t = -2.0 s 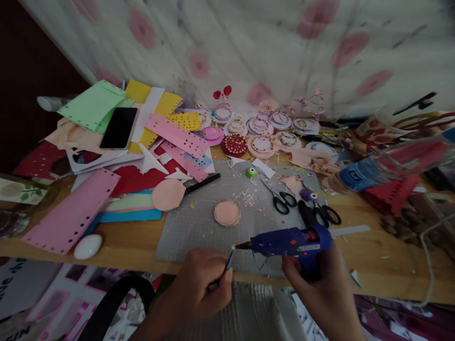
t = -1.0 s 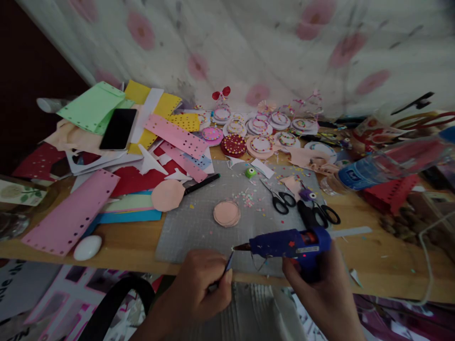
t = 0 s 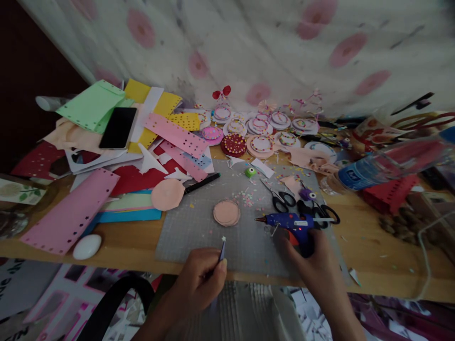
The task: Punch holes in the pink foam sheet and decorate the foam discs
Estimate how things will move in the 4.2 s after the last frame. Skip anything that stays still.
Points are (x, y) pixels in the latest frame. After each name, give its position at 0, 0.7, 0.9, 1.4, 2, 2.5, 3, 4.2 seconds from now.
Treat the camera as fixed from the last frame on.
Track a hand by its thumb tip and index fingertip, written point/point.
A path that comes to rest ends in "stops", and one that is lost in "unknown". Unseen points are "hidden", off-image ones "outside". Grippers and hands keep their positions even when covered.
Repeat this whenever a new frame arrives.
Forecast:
purple tweezers: (220, 262) (233, 263) (235, 261) (251, 255) stops
tiny whitish foam dot: (224, 239) (231, 238) (230, 235) (233, 227) (233, 225) (234, 225) (234, 225) hidden
left hand: (225, 259)/(211, 286) (237, 255)/(227, 278) (237, 251)/(229, 273) (228, 238)/(231, 253) (219, 251)/(230, 229) (221, 253)/(232, 232) stops
right hand: (281, 235)/(300, 234) (243, 286)/(232, 288) (239, 272)/(234, 278) (247, 254)/(249, 255) (246, 246)/(251, 249) stops

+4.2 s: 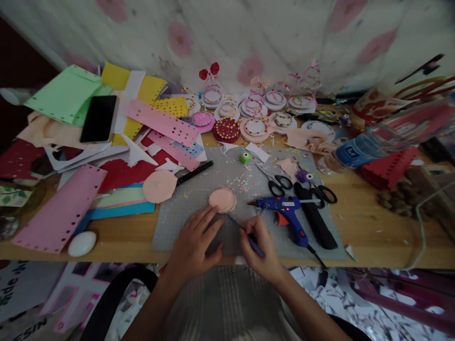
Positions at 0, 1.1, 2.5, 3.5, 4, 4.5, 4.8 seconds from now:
purple tweezers: (247, 238) (258, 242) (265, 177) (274, 172) (293, 233) (263, 296) (284, 294)
left hand: (218, 241)/(225, 222) (220, 241)/(227, 218) (191, 227)/(196, 219) (186, 222)/(192, 220) (201, 222)/(207, 216) (213, 258)/(213, 270) (211, 254)/(210, 267)
right hand: (242, 232)/(247, 236) (252, 234)/(257, 240) (261, 180)/(257, 182) (264, 174)/(266, 176) (280, 225)/(284, 238) (272, 298)/(253, 340) (279, 287)/(282, 315)

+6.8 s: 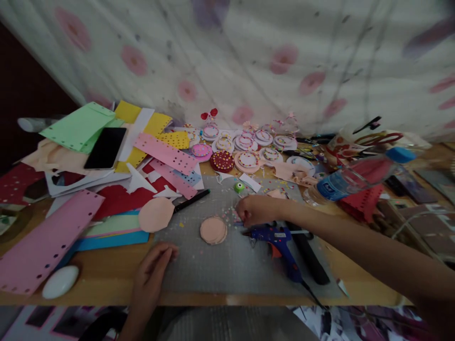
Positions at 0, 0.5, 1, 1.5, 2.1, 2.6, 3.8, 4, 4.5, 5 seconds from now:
purple tweezers: (254, 220) (266, 197) (262, 209) (266, 207) (252, 272) (251, 294) (253, 290) (233, 278) (222, 283) (219, 289)
tiny pink foam dot: hidden hidden hidden hidden hidden hidden (224, 275) (216, 262) (201, 252) (207, 250)
left hand: (171, 249)/(176, 250) (171, 250)/(175, 250) (172, 250)/(176, 250) (174, 256)/(180, 255) (212, 281)/(221, 273) (214, 288)/(218, 299) (215, 282)/(225, 288) (227, 275)/(236, 295) (211, 261)/(220, 279) (220, 267)/(224, 299)
right hand: (247, 222)/(247, 223) (261, 200)/(258, 198) (261, 208)/(263, 214) (262, 208)/(256, 213) (249, 267)/(239, 273) (245, 290)/(234, 298) (243, 286)/(233, 287) (241, 291)/(225, 277) (227, 292)/(224, 307) (241, 286)/(240, 309)

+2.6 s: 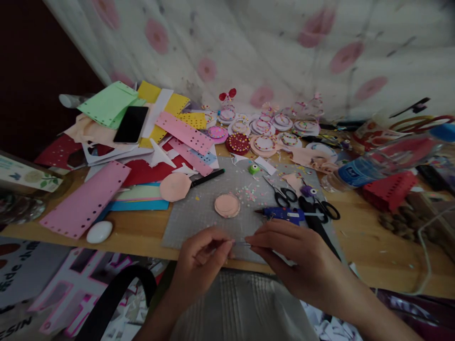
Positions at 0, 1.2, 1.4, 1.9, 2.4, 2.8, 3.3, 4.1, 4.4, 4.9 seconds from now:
blue hot glue gun: (289, 217) (289, 217) (289, 217) (289, 217) (289, 217) (291, 218) (301, 224) (294, 226) stops
purple tweezers: (263, 247) (265, 246) (245, 238) (235, 241) (232, 246) (228, 253) (228, 256) (231, 254) stops
tiny pink foam dot: hidden (238, 232) (230, 224) (216, 216) (222, 214) (223, 217) (228, 219) (235, 220) stops
left hand: (228, 243)/(232, 251) (230, 238)/(238, 244) (240, 234)/(247, 251) (226, 222)/(233, 239) (233, 228)/(236, 254) (232, 233)/(231, 259) (232, 235)/(228, 263) (236, 237)/(226, 265) stops
right hand: (258, 244)/(247, 249) (255, 243)/(246, 242) (252, 249)/(239, 236) (239, 248)/(235, 261) (253, 245)/(250, 266) (277, 229)/(297, 227) (283, 233)/(301, 224) (283, 237)/(295, 228) stops

